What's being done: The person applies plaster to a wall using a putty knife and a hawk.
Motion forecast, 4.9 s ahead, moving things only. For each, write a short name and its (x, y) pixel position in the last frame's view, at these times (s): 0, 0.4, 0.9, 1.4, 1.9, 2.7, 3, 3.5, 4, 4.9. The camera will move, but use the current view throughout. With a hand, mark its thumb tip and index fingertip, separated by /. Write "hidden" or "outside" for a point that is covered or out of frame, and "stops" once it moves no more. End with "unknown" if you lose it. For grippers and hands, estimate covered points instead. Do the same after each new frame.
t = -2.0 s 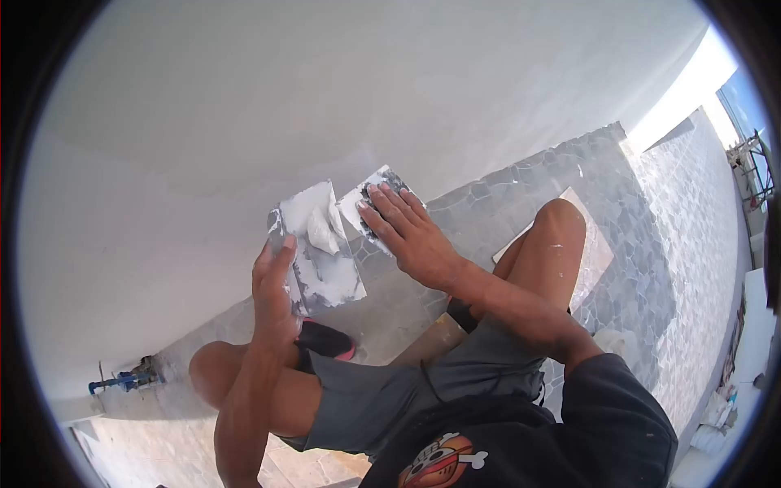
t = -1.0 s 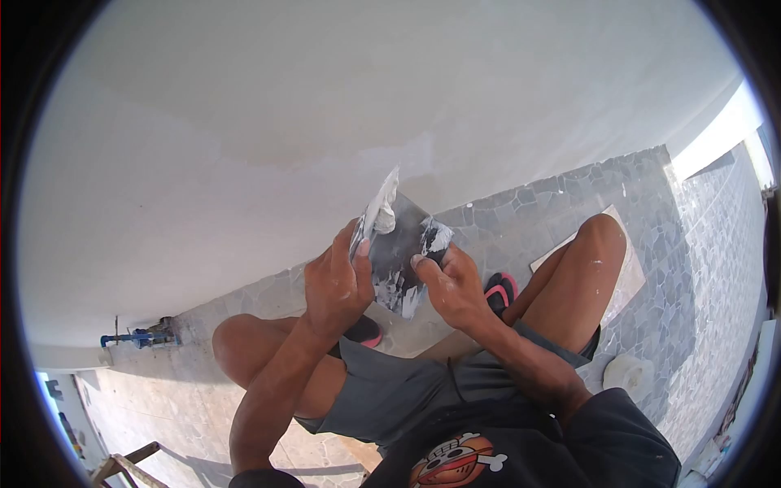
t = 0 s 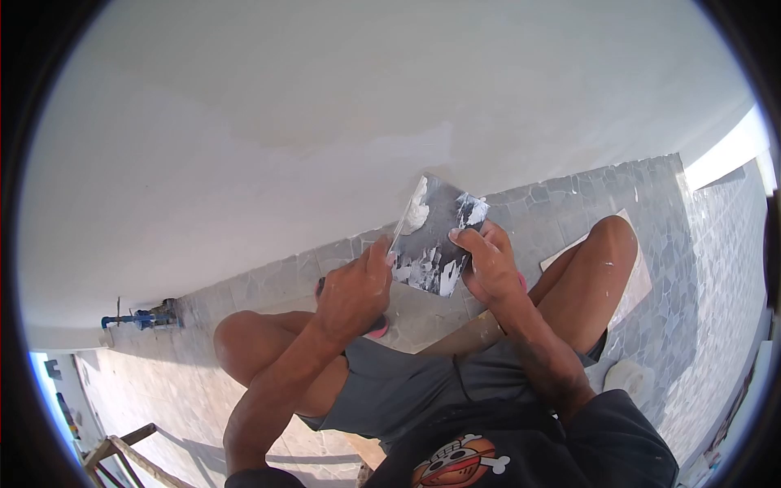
wide plaster-covered metal blade (hawk): (405, 220) (360, 233) (318, 224) (318, 216) (324, 216) (323, 218) (324, 219) (313, 227) (287, 231) (296, 226)
dark steel putty knife: (437, 237) (472, 208) (412, 244) (403, 238) (403, 234) (402, 225) (395, 218) (377, 197) (396, 239) (404, 230)
left hand: (387, 261)/(384, 239) (347, 244)/(341, 243) (303, 223)/(297, 237) (304, 226)/(300, 236) (310, 229)/(306, 237) (308, 229)/(305, 241) (308, 230)/(308, 243) (299, 235)/(296, 248) (269, 227)/(272, 238) (280, 228)/(281, 239)
right hand: (454, 233)/(443, 219) (495, 204)/(481, 192) (420, 239)/(417, 233) (402, 244)/(406, 238) (394, 248)/(404, 233) (403, 225)/(400, 220) (399, 213)/(395, 210) (395, 187)/(390, 186) (411, 229)/(404, 223) (412, 227)/(409, 222)

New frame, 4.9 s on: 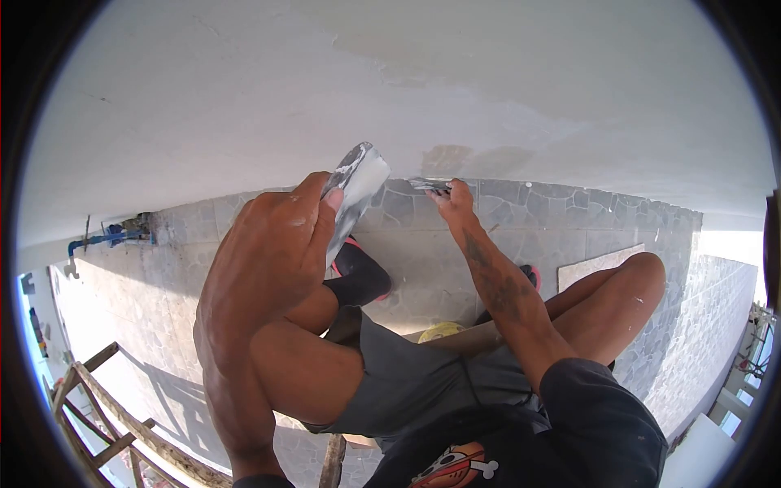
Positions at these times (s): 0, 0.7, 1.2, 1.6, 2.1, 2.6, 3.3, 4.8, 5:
wide plaster-covered metal blade (hawk): (356, 190) (365, 189) (365, 195) (366, 197) (372, 204) (373, 197) (371, 192) (369, 199) (367, 203)
dark steel putty knife: (433, 185) (435, 192) (439, 185) (446, 179) (463, 164) (451, 202) (426, 187) (431, 179) (435, 173)
left hand: (332, 191)/(323, 202) (344, 192)/(333, 193) (343, 195)/(331, 207) (346, 200)/(332, 205) (351, 203)/(335, 212) (351, 199)/(336, 212) (348, 202)/(334, 206) (346, 202)/(331, 217) (342, 205)/(327, 220)
right hand: (444, 186)/(441, 178) (439, 194)/(445, 190) (435, 193)/(454, 185) (462, 178)/(459, 173) (487, 161)/(478, 158) (470, 199)/(464, 192) (425, 193)/(442, 185) (440, 182)/(439, 177) (454, 170)/(446, 165)

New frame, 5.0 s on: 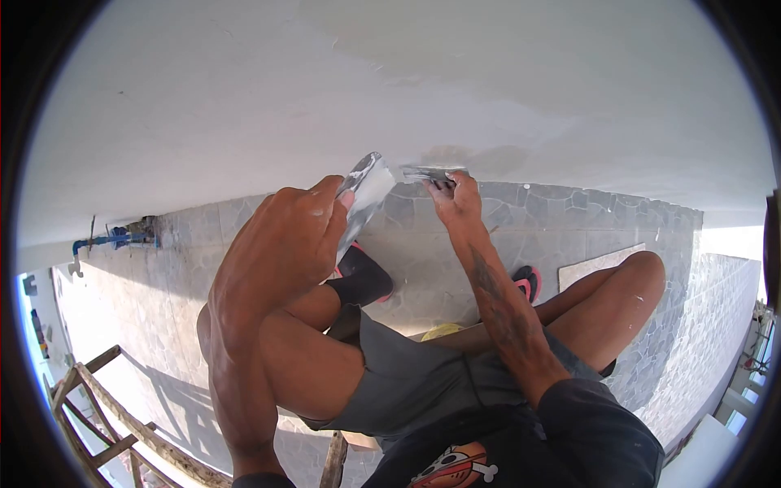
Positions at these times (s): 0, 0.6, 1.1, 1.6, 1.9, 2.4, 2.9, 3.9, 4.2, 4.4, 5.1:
wide plaster-covered metal blade (hawk): (365, 195) (357, 207) (370, 203) (381, 205) (371, 204) (376, 201) (378, 202) (373, 197) (377, 201) (375, 198) (371, 206)
dark steel putty knife: (433, 174) (448, 203) (439, 186) (455, 166) (491, 179) (438, 192) (452, 169) (447, 192) (443, 193) (446, 186) (478, 188)
left hand: (341, 196)/(327, 212) (334, 208)/(320, 224) (349, 203)/(333, 220) (357, 206)/(343, 221) (351, 200)/(337, 216) (356, 202)/(345, 217) (351, 205)/(337, 220) (349, 203)/(333, 217) (353, 206)/(340, 220) (350, 203)/(339, 214) (351, 198)/(335, 216)
right hand: (451, 171)/(445, 167) (474, 201)/(466, 187) (444, 183)/(448, 181) (481, 164)/(471, 159) (520, 185)/(506, 165) (439, 200)/(449, 191) (479, 169)/(466, 158) (470, 195)/(463, 180) (451, 198)/(450, 191) (455, 185)/(454, 179) (504, 192)/(493, 175)

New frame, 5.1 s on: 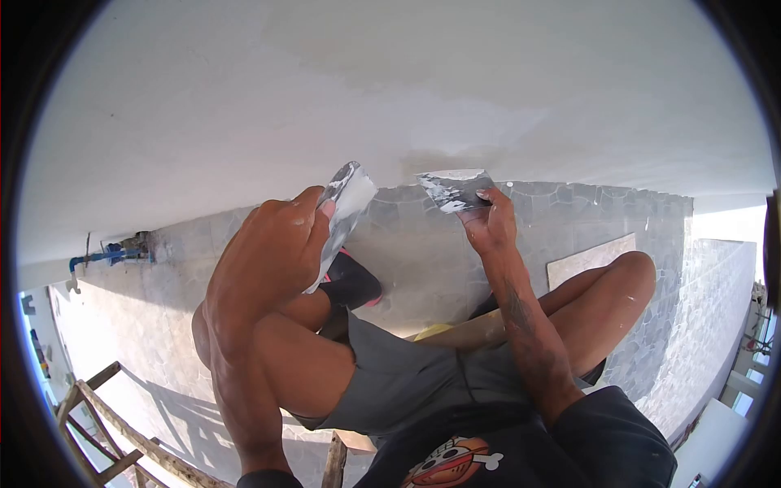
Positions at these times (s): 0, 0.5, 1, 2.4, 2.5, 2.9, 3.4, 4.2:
wide plaster-covered metal blade (hawk): (345, 211) (348, 214) (351, 216) (341, 219) (335, 219) (341, 206) (419, 185) (509, 180)
dark steel putty knife: (456, 189) (452, 189) (468, 165) (430, 155) (440, 152) (519, 179) (500, 241) (551, 188)
left hand: (325, 204)/(312, 222) (330, 209)/(318, 224) (331, 208)/(318, 226) (323, 205)/(314, 221) (315, 200)/(309, 212) (318, 167)/(328, 167) (413, 146)/(441, 151) (506, 146)/(498, 116)
right hand: (482, 191)/(471, 175) (461, 190)/(459, 183) (487, 160)/(483, 158) (459, 152)/(445, 148) (479, 152)/(458, 142) (529, 211)/(526, 186) (502, 277)/(489, 258) (553, 214)/(553, 178)

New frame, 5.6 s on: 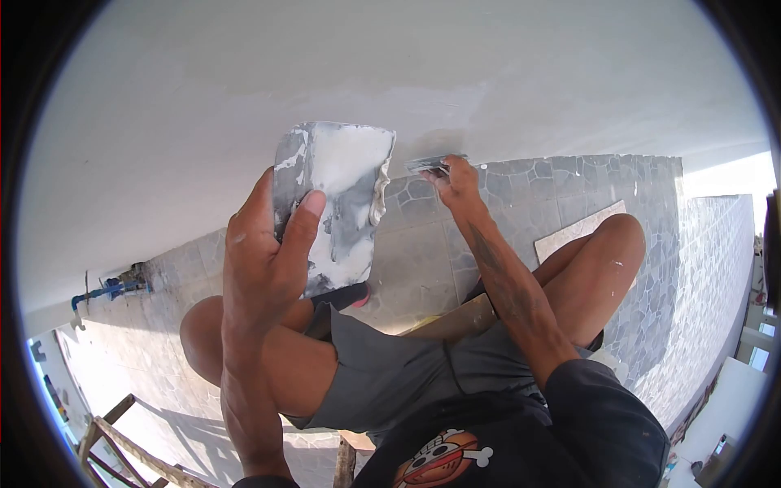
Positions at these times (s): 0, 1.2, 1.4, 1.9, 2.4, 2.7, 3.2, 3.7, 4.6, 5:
wide plaster-covered metal blade (hawk): (332, 205) (291, 207) (289, 205) (288, 207) (304, 199) (341, 190) (385, 205) (356, 207) (361, 202) (370, 199)
dark steel putty knife: (434, 163) (391, 184) (394, 180) (404, 146) (523, 189) (690, 248) (606, 282) (593, 278) (601, 275) (593, 278)
left hand: (316, 191)/(314, 175) (268, 193)/(269, 175) (266, 191)/(266, 175) (262, 191)/(264, 173) (270, 172)/(280, 146) (318, 163)/(324, 139) (386, 177)/(385, 161) (361, 184)/(355, 173) (365, 180)/(360, 171) (373, 175)/(368, 170)
right hand: (445, 158)/(441, 152) (406, 175)/(402, 173) (404, 172)/(399, 166) (430, 139)/(415, 134) (555, 199)/(534, 169) (702, 269)/(698, 251) (608, 302)/(614, 288) (584, 288)/(587, 277) (599, 292)/(601, 288) (592, 294)/(593, 290)

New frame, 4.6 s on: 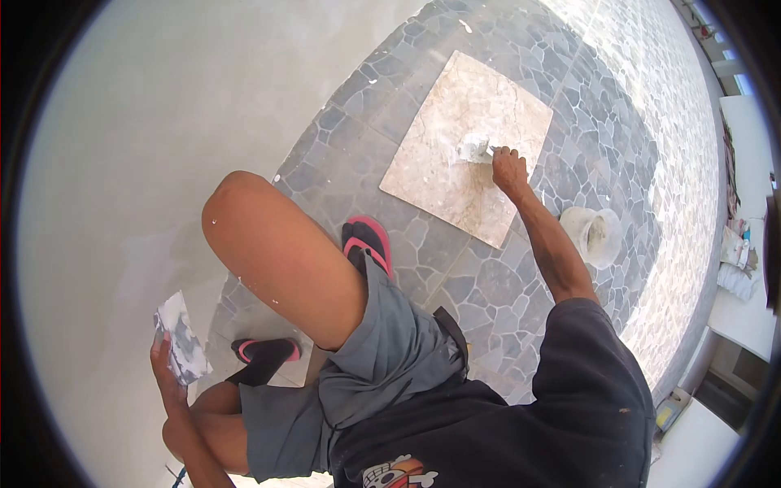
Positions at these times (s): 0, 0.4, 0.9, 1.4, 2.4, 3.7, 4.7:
wide plaster-covered metal blade (hawk): (181, 339) (180, 336) (180, 337) (181, 339) (177, 348) (186, 286) (321, 152)
dark steel putty knife: (484, 150) (480, 159) (485, 158) (517, 156) (490, 185) (486, 134) (406, 203)
left hand: (166, 335)/(171, 322) (164, 330)/(171, 319) (164, 331)/(170, 321) (165, 334)/(172, 323) (162, 342)/(168, 332) (137, 290)/(154, 257) (296, 168)/(325, 136)
right hand: (497, 167)/(497, 161) (493, 174)/(492, 170) (499, 170)/(497, 164) (518, 151)/(517, 144) (499, 179)/(498, 181) (496, 146)/(497, 124) (427, 238)/(418, 229)

